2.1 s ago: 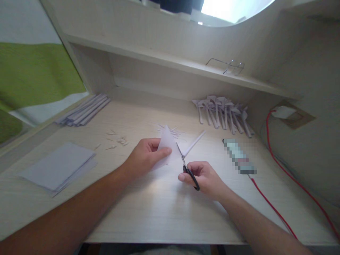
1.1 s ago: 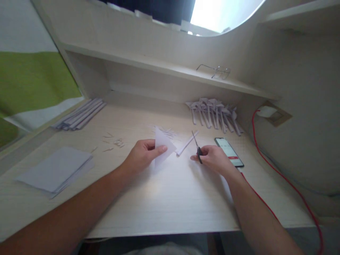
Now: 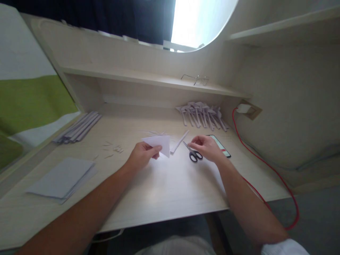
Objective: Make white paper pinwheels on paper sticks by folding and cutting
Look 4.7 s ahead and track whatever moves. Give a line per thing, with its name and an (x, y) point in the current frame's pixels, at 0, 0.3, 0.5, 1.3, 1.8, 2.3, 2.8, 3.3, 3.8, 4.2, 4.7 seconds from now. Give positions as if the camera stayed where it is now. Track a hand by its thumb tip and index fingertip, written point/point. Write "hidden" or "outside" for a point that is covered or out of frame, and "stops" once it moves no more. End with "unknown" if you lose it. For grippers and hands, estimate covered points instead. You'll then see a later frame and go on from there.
small white paper square: (160, 144) (165, 144) (166, 143) (172, 141) (173, 142) (170, 140) (169, 140) (170, 138) (169, 140) (168, 147) (167, 193)
left hand: (163, 148)/(159, 155) (165, 147)/(163, 155) (160, 143)/(157, 152) (168, 152)/(163, 160) (168, 153)/(164, 160) (166, 151)/(163, 157) (164, 149)/(162, 153) (163, 150)/(160, 140) (159, 151)/(162, 148) (160, 154)/(166, 152) (161, 192)/(165, 191)
right hand: (187, 147)/(190, 148) (170, 152)/(173, 156) (174, 150)/(177, 155) (173, 148)/(174, 152) (172, 149)/(173, 154) (182, 140)/(181, 146) (183, 140)/(183, 143) (185, 138)/(183, 142) (185, 137)/(181, 136) (178, 155)/(174, 147) (173, 189)/(165, 192)

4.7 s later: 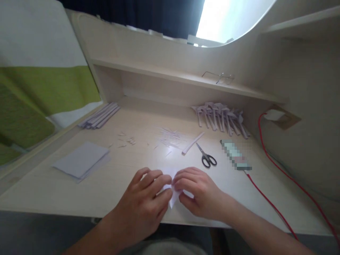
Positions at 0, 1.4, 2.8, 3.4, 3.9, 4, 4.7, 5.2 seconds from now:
small white paper square: (174, 194) (167, 185) (168, 182) (166, 184) (164, 187) (164, 187) (166, 182) (167, 180)
left hand: (168, 193)/(172, 192) (155, 188)/(157, 188) (159, 186)/(165, 184) (156, 192)/(160, 186) (153, 199)/(154, 197) (155, 198)/(156, 195) (148, 175)/(154, 168) (157, 189)/(165, 189)
right hand: (181, 191)/(173, 193) (175, 177)/(175, 180) (174, 174)/(172, 173) (174, 185)/(170, 171) (173, 183)/(170, 174) (172, 183)/(170, 174) (183, 180)/(177, 182) (179, 191)/(173, 189)

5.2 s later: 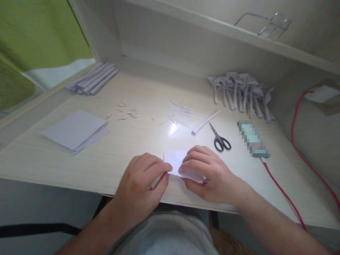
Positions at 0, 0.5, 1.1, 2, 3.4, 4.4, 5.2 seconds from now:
left hand: (164, 171)/(172, 172) (159, 182)/(168, 178) (166, 175)/(167, 176) (165, 168)/(165, 171) (164, 169)/(166, 171) (167, 175)/(171, 174) (159, 180)/(167, 177)
right hand: (188, 175)/(182, 173) (190, 175)/(188, 176) (187, 167)/(195, 174) (182, 160)/(184, 163) stops

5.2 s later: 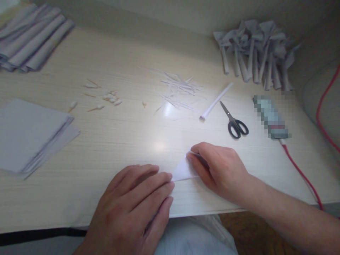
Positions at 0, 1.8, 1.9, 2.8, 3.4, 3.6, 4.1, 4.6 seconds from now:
small white paper square: (184, 171) (187, 167) (187, 168) (192, 162) (187, 169) (186, 170) (195, 166) (186, 161)
right hand: (191, 157)/(192, 157) (191, 159)/(194, 163) (191, 158)/(194, 162) (194, 222)/(197, 172) (182, 210)/(187, 151) (182, 207)/(185, 152) (203, 180)/(201, 154) (195, 155)/(194, 153)

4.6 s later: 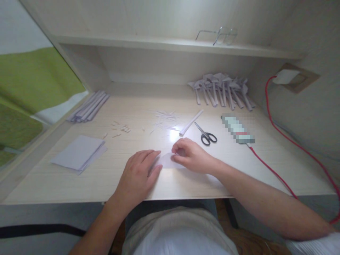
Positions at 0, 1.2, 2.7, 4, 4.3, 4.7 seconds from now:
small white paper square: (168, 161) (171, 126) (169, 124) (175, 133) (173, 130) (173, 128)
left hand: (159, 165)/(161, 154) (167, 125)/(163, 132) (169, 128)/(167, 138) (167, 133)/(164, 124) (166, 132)/(164, 122) (166, 129)/(164, 124)
right hand: (173, 157)/(173, 155) (175, 135)/(178, 141) (175, 140)/(177, 143) (189, 129)/(188, 123) (186, 128)/(186, 124) (185, 125)/(186, 127)

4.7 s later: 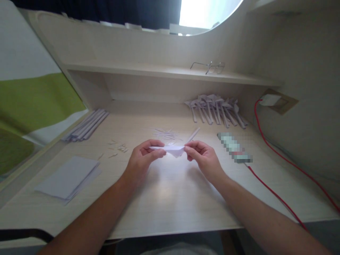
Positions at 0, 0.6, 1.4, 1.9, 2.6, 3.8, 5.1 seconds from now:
small white paper square: (173, 150) (176, 158) (180, 158) (179, 154) (176, 157) (174, 170) (166, 153)
black-handled scissors: (206, 154) (206, 154) (206, 154) (206, 154) (206, 154) (206, 154) (208, 162)
left hand: (166, 151)/(163, 146) (170, 156)/(169, 151) (172, 160)/(171, 161) (172, 158)/(174, 159) (170, 156)/(172, 152) (178, 159)/(174, 159) (165, 152)/(165, 151)
right hand: (184, 147)/(185, 148) (179, 158)/(178, 162) (181, 159)/(182, 164) (179, 154)/(178, 157) (184, 153)/(184, 151) (183, 158)/(179, 156) (212, 165)/(214, 169)

